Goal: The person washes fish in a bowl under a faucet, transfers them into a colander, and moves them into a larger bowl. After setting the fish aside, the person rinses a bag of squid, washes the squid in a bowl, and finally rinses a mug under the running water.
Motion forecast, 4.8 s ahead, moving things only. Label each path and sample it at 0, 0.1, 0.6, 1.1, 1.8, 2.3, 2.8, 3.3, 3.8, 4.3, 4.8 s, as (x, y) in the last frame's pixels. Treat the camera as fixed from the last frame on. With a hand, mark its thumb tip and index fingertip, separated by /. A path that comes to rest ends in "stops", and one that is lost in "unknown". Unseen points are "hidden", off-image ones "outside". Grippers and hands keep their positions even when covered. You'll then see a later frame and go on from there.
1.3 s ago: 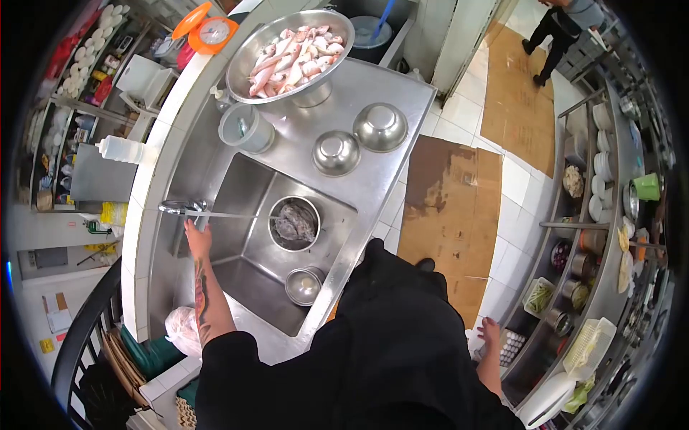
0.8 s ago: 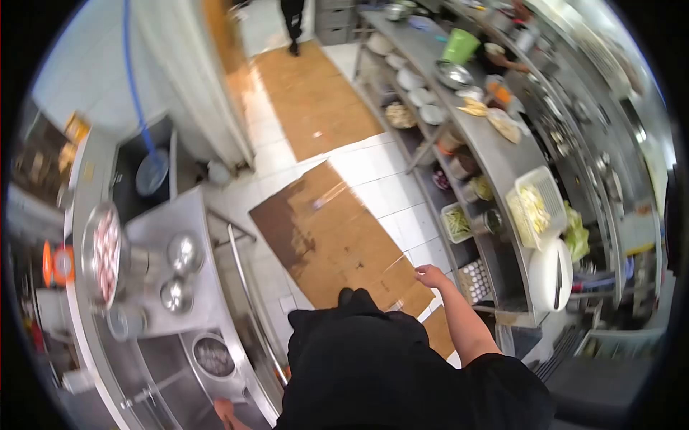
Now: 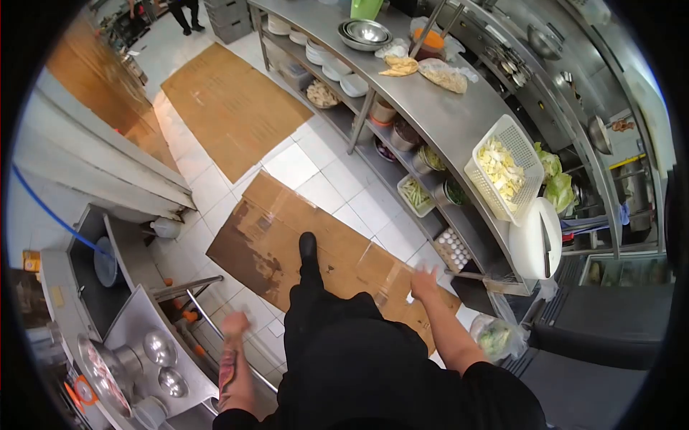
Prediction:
colorful striped mug: hidden hidden hidden (404, 114) (433, 116) (413, 123) (382, 134) (327, 212) (240, 366) outside outside
left hand: (241, 319)/(239, 317) (266, 324)/(267, 323) (292, 201)/(293, 197) (292, 245)/(292, 243) (292, 251)/(293, 251) (292, 245)/(294, 245) (279, 253)/(280, 251) (319, 384)/(319, 385) (251, 421)/(244, 413) outside outside
right hand: (407, 285)/(405, 282) (411, 297)/(411, 295) (378, 209)/(374, 213) (410, 143)/(410, 142) (434, 117)/(438, 114) (433, 115)/(436, 112) (386, 147)/(388, 144) (328, 205)/(322, 199) (236, 363)/(238, 361) outside outside

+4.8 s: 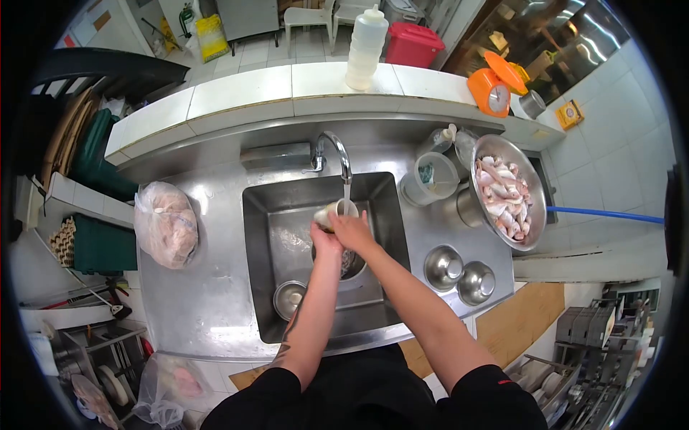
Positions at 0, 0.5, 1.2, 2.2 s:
left hand: (317, 216)/(332, 206) (331, 201)/(340, 200) (330, 208)/(342, 208) (316, 209)/(338, 203)

